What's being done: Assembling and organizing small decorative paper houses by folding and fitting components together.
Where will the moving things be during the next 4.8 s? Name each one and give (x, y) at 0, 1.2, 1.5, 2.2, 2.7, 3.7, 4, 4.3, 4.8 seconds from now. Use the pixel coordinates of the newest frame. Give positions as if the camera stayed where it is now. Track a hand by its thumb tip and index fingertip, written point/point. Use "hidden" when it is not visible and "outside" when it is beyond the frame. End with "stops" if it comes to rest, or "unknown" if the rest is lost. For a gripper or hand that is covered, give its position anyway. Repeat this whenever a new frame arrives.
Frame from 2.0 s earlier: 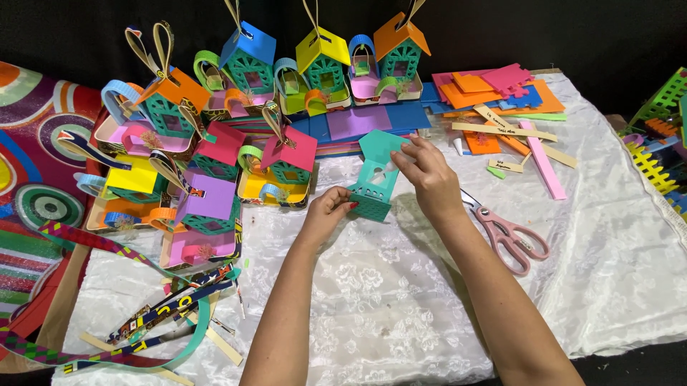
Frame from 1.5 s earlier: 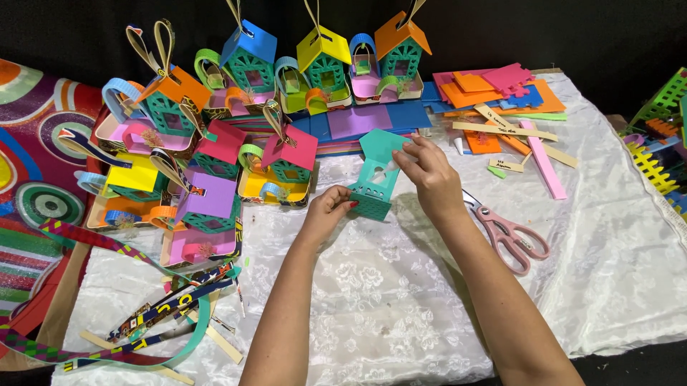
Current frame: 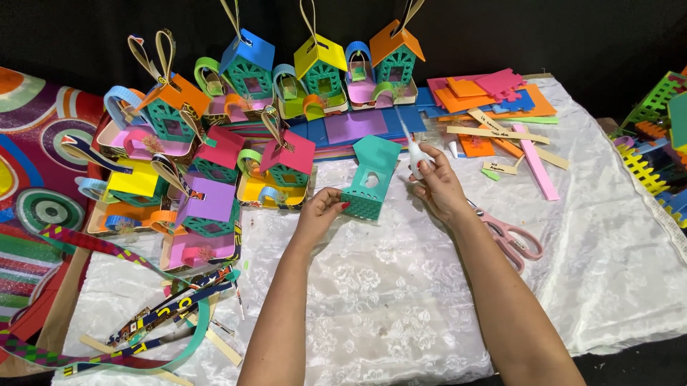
right hand: (422, 160)/(420, 147) (428, 158)/(433, 139) (423, 161)/(428, 142) (422, 162)/(427, 142) stops

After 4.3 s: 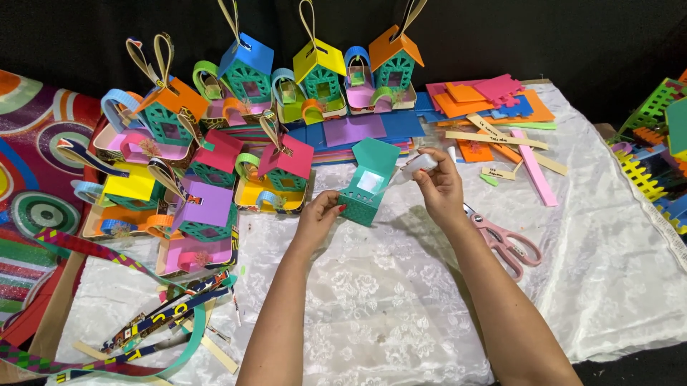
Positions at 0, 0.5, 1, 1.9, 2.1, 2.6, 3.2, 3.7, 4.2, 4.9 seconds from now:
small white glue bottle: (420, 165) (419, 166) (416, 167) (414, 166) (413, 167) (411, 168) (417, 163) (410, 165) (403, 168) (402, 168)
right hand: (417, 169)/(421, 151) (417, 170)/(422, 151) (413, 171)/(419, 153) (410, 171)/(417, 152) (409, 171)/(416, 153) (403, 173)/(410, 154) (415, 165)/(424, 148) (409, 167)/(417, 150) (400, 171)/(408, 153) (400, 172)/(406, 155)

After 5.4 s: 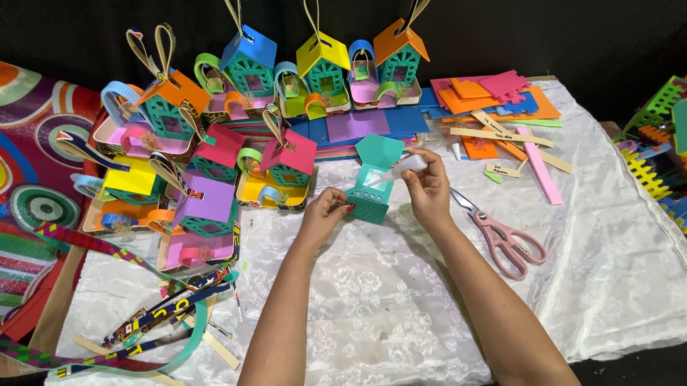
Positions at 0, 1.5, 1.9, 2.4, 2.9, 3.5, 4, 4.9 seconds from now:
small white glue bottle: (409, 165) (423, 163) (426, 165) (425, 165) (426, 165) (426, 164) (426, 159) (410, 166)
right hand: (405, 168)/(413, 151) (432, 159)/(435, 150) (440, 162)/(435, 157) (441, 161)/(432, 162) (440, 161)/(433, 163) (441, 160)/(434, 161) (430, 157)/(440, 141) (410, 169)/(419, 145)

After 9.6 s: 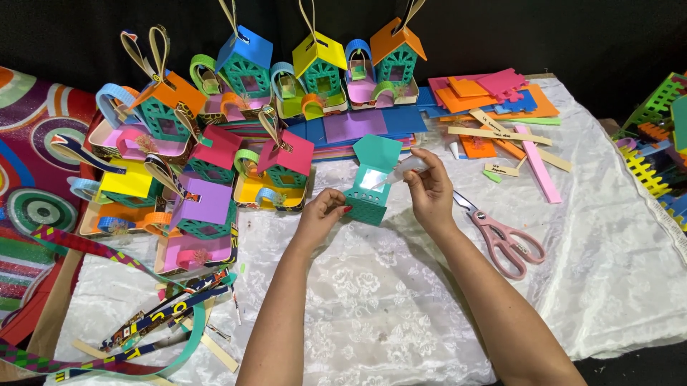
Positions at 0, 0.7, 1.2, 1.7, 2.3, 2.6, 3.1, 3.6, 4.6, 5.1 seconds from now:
small white glue bottle: (410, 167) (412, 166) (412, 167) (412, 166) (414, 166) (413, 166) (414, 166) (416, 163) (419, 161) (429, 157)
right hand: (408, 171)/(414, 149) (411, 170)/(416, 148) (410, 170)/(415, 148) (410, 170)/(415, 149) (411, 170)/(415, 148) (411, 170)/(415, 148) (411, 170)/(415, 149) (414, 168)/(420, 146) (420, 163)/(425, 142) (428, 158)/(432, 138)

